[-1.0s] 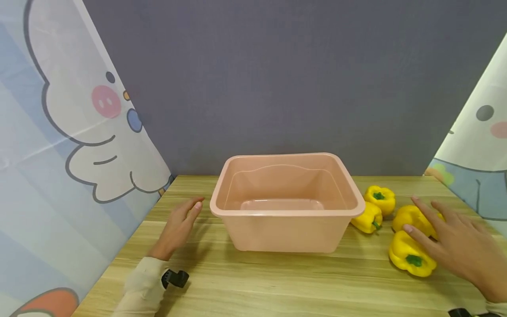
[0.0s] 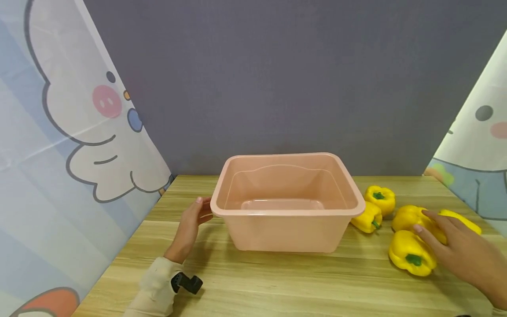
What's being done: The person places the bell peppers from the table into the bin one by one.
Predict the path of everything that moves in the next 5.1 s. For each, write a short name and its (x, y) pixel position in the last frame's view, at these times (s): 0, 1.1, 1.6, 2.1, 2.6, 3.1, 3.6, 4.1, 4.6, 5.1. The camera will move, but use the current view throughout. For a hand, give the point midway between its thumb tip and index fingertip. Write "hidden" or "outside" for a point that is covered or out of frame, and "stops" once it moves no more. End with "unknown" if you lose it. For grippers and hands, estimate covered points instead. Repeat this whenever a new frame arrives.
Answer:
left hand: (204, 200) (208, 180) (213, 179) (217, 181) stops
right hand: (428, 225) (430, 228) (431, 228) (442, 228) (469, 227) (477, 225) (475, 224) (467, 226) (463, 222) (462, 222)

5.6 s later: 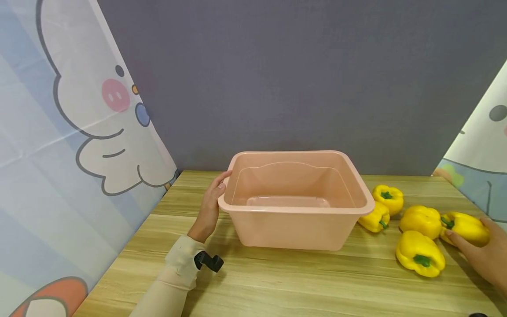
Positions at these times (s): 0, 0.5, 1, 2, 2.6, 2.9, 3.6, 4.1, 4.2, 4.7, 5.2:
yellow bell pepper: (464, 229) (466, 229) (469, 229) (471, 227) (472, 225) (471, 223) (472, 218) (468, 217) (466, 217) (457, 215) (447, 215)
right hand: (477, 226) (483, 227) (489, 228) (491, 226) (491, 223) (488, 221) (499, 218) (491, 215) (489, 215) (478, 214) (467, 214)

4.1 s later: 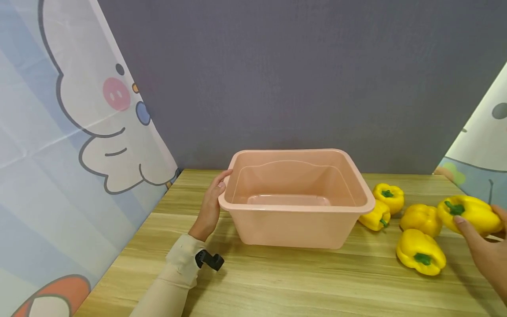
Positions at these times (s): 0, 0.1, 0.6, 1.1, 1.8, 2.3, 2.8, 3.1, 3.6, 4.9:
yellow bell pepper: (469, 216) (467, 215) (458, 214) (447, 214) (433, 214) (426, 215) (422, 214) (415, 212) (406, 212) (396, 186)
right hand: (492, 214) (490, 214) (479, 213) (468, 212) (454, 213) (444, 215) (440, 215) (433, 213) (422, 212) (414, 183)

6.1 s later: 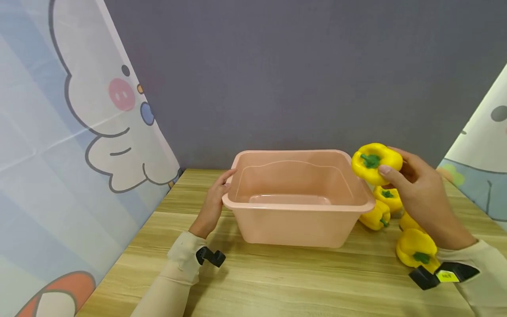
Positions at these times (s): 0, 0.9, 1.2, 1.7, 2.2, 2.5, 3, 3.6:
yellow bell pepper: (376, 163) (351, 160) (348, 158) (339, 163) (329, 165) (323, 165) (320, 168) (311, 167)
right hand: (389, 159) (360, 155) (356, 153) (344, 156) (330, 161) (324, 160) (319, 163) (308, 161)

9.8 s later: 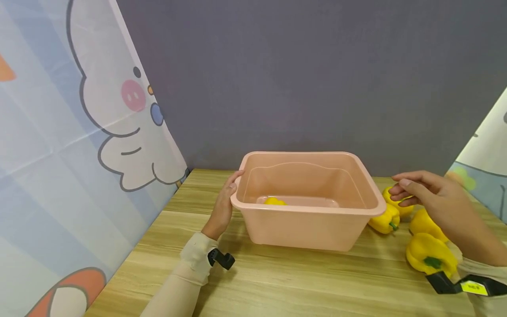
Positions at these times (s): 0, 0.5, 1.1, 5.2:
right hand: (405, 183) (418, 191) (436, 204) unknown

